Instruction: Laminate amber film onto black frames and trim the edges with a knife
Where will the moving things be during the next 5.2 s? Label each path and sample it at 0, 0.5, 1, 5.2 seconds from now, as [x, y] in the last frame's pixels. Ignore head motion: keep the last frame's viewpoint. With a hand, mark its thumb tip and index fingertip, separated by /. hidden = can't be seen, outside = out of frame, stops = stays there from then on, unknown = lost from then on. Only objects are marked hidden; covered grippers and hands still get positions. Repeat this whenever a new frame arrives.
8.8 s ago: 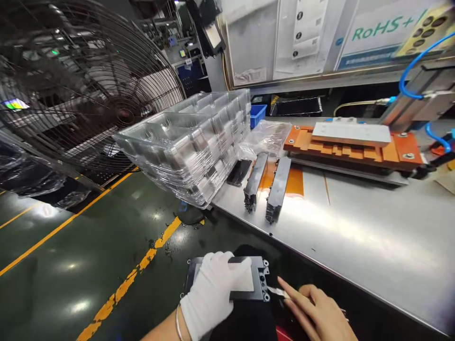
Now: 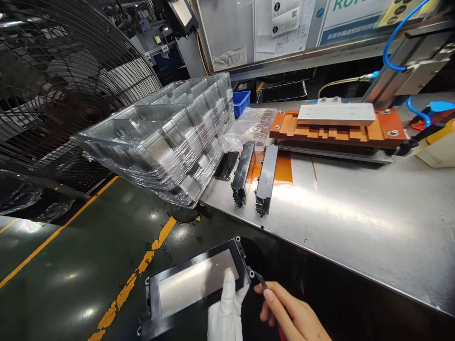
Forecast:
black frame with window panel: [196, 287] [201, 278] [204, 269] [281, 168]
trimming knife: [267, 294] [301, 281] [298, 276] hidden
left hand: [232, 276]/[253, 285] [234, 272]/[232, 266] [231, 270]/[233, 263] [303, 163]/[292, 141]
right hand: [264, 291]/[252, 298] [260, 282]/[266, 276] [260, 283]/[264, 277] unknown

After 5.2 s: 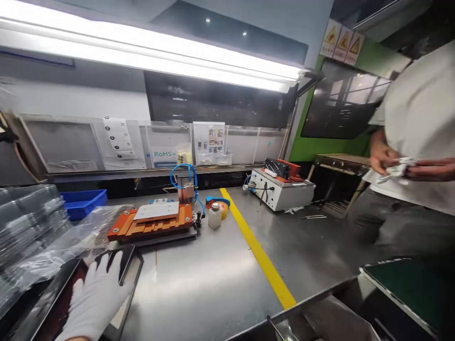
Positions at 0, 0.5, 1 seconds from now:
black frame with window panel: [100, 292] [66, 306] [44, 320]
left hand: [124, 275]/[118, 253] [104, 287]/[93, 258] [106, 284]/[97, 259]

